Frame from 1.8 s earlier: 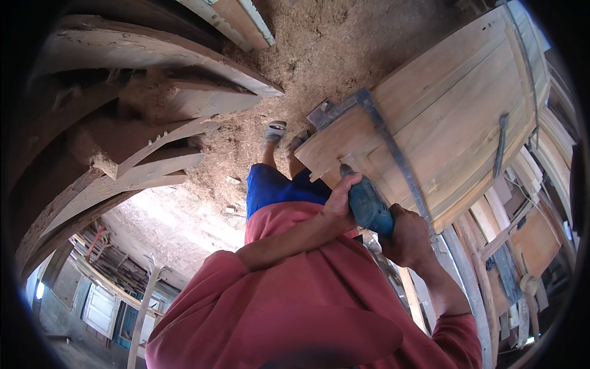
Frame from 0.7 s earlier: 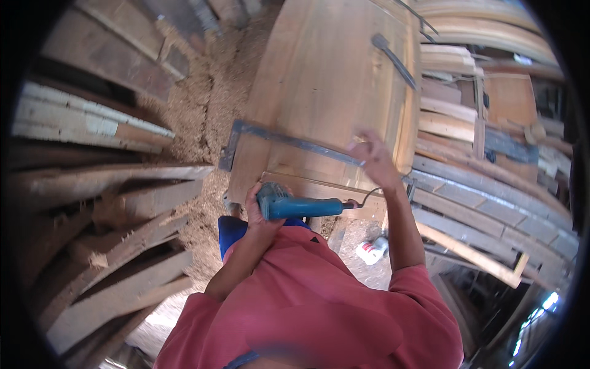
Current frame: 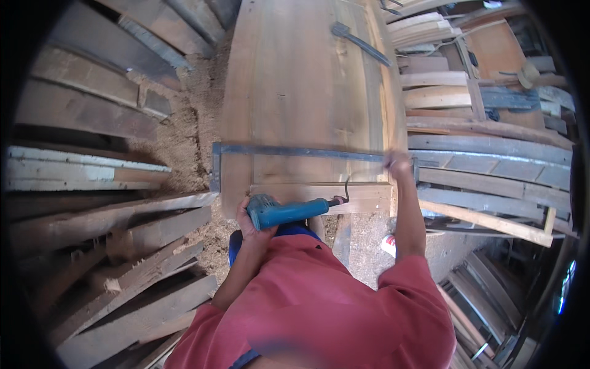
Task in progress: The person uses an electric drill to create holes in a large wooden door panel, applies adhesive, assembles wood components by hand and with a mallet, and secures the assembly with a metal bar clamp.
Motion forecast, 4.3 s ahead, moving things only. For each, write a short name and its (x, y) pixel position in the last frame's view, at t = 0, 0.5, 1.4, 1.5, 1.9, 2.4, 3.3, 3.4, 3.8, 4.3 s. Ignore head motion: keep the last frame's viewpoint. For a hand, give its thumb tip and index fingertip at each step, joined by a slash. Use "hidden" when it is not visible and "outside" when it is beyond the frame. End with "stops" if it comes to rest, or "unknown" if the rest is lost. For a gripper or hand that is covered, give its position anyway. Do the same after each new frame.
blue corded electric drill: (275, 212) (276, 205) (275, 195) (271, 199) (295, 135) (476, 215) (336, 172) (320, 178) (282, 208) (276, 209)
left hand: (247, 196)/(260, 192) (249, 194)/(261, 192) (252, 184)/(263, 185) (244, 180)/(259, 179) (253, 152)/(269, 156) (358, 114)/(369, 125) (302, 202)/(306, 200) (290, 202)/(303, 201) (255, 193)/(271, 192) (253, 192)/(264, 193)
right hand: (411, 140)/(406, 140) (311, 206)/(298, 176) (297, 207)/(293, 193) (297, 207)/(292, 192) (296, 174)/(296, 162) (445, 242)/(456, 216) (346, 206)/(345, 199) (337, 210)/(334, 201) (305, 230)/(305, 216) (300, 226)/(297, 211)

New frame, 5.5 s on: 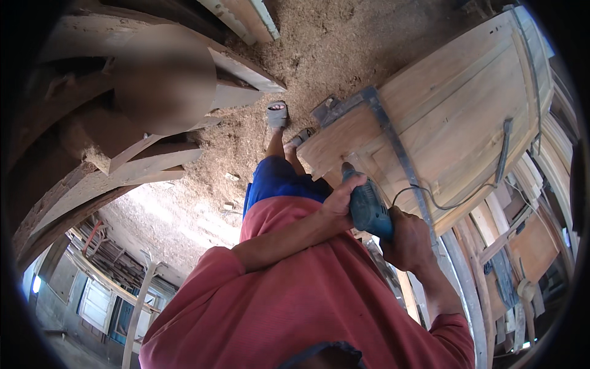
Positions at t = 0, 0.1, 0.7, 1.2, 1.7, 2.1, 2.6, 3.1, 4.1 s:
blue corded electric drill: (369, 207) (368, 207) (365, 195) (370, 204) (366, 220) (361, 218) (361, 216) (360, 213) (358, 208)
left hand: (365, 176)/(370, 182) (364, 175)/(370, 181) (359, 166)/(367, 173) (364, 172)/(372, 177) (361, 188)/(367, 192) (355, 188)/(362, 190) (355, 185)/(362, 186) (352, 178)/(362, 184) (354, 177)/(358, 184)
right hand: (387, 240)/(394, 223) (387, 238)/(394, 221) (386, 220)/(388, 205) (393, 233)/(396, 217) (383, 251)/(389, 232) (380, 249)/(384, 231) (383, 245)/(386, 228) (380, 244)/(385, 227) (365, 245)/(383, 228)

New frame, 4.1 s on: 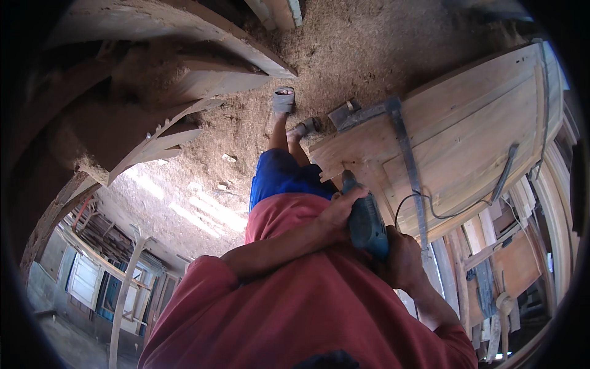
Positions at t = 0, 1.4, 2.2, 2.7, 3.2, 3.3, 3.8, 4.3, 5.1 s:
blue corded electric drill: (366, 221) (383, 261) (357, 314) (328, 329) (301, 325) (297, 325) (298, 319) (332, 317) (401, 306)
left hand: (366, 190)/(368, 196) (385, 209)/(387, 212) (321, 176)/(344, 159) (314, 162)/(341, 145) (324, 201)/(340, 187) (323, 222)/(338, 211) (360, 266)/(359, 254) (409, 278)/(410, 272) (439, 266)/(441, 260)
right hand: (369, 258)/(387, 243) (383, 275)/(398, 258) (341, 297)/(353, 290) (320, 312)/(328, 305) (294, 312)/(300, 305) (291, 313)/(297, 306) (291, 309)/(295, 303) (325, 308)/(328, 303) (392, 300)/(395, 296)

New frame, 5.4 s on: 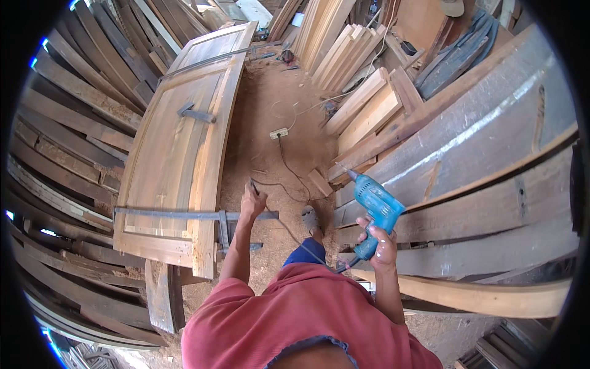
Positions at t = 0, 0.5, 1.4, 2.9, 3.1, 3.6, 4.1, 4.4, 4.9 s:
blue corded electric drill: (378, 203) (352, 116) (304, 70) (299, 109) stops
left hand: (263, 194)/(252, 185) (272, 206)/(258, 199) (255, 149)/(247, 146) (238, 78)/(220, 78) (237, 76)/(221, 77) (232, 76)/(216, 77) stops
right hand: (372, 228)/(369, 216) (358, 136)/(354, 135) (305, 78)/(303, 82) (301, 123)/(303, 125) (323, 107)/(325, 107) (326, 104)/(329, 108) (332, 103)/(334, 106) (329, 103)/(331, 106) (325, 103)/(324, 104)

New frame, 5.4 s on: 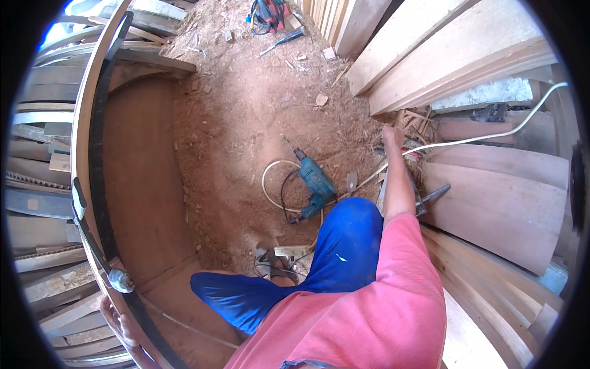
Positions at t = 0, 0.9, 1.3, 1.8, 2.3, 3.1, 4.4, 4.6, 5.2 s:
bunch of wooden pegs: hidden (399, 129) (364, 138) (321, 87) hidden outside stops
left hand: (122, 316)/(106, 296) (122, 318)/(106, 297) (122, 318)/(107, 298) (124, 316)/(105, 294) (133, 313)/(118, 297) (143, 337)/(146, 337) (119, 121)/(93, 120) stops
right hand: (385, 124)/(389, 130) (395, 122)/(395, 125) (358, 154)/(359, 158) (344, 105)/(341, 101) (46, 145)/(96, 137) (129, 359)/(130, 340) (237, 13)/(255, 17) (260, 12)/(274, 18) (243, 2)/(260, 9)

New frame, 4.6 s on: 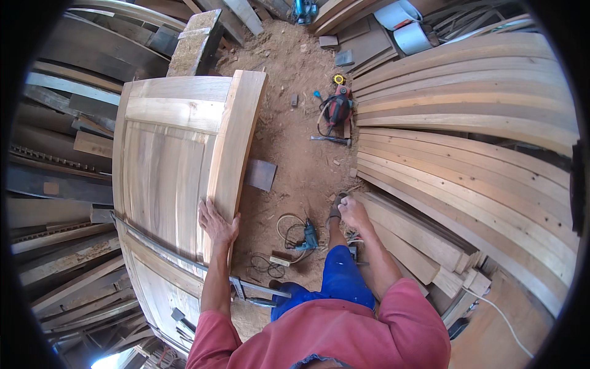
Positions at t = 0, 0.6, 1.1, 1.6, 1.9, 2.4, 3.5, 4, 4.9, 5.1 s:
single thin wooden stick: hidden hidden hidden hidden hidden hidden hidden hidden (202, 55) (128, 191)
left hand: (237, 217)/(207, 199) (237, 218)/(207, 201) (243, 220)/(212, 201) (189, 163)/(174, 155) (176, 99)/(164, 92) (179, 93)/(169, 83) unknown
right hand: (340, 206)/(343, 204) (338, 203)/(341, 202) (339, 167)/(341, 165) (317, 126)/(319, 125) (301, 90)/(303, 92) (278, 94)/(278, 94) (262, 90)/(261, 90) (265, 98)/(266, 96) (209, 67)/(212, 67) (147, 174)/(148, 165)

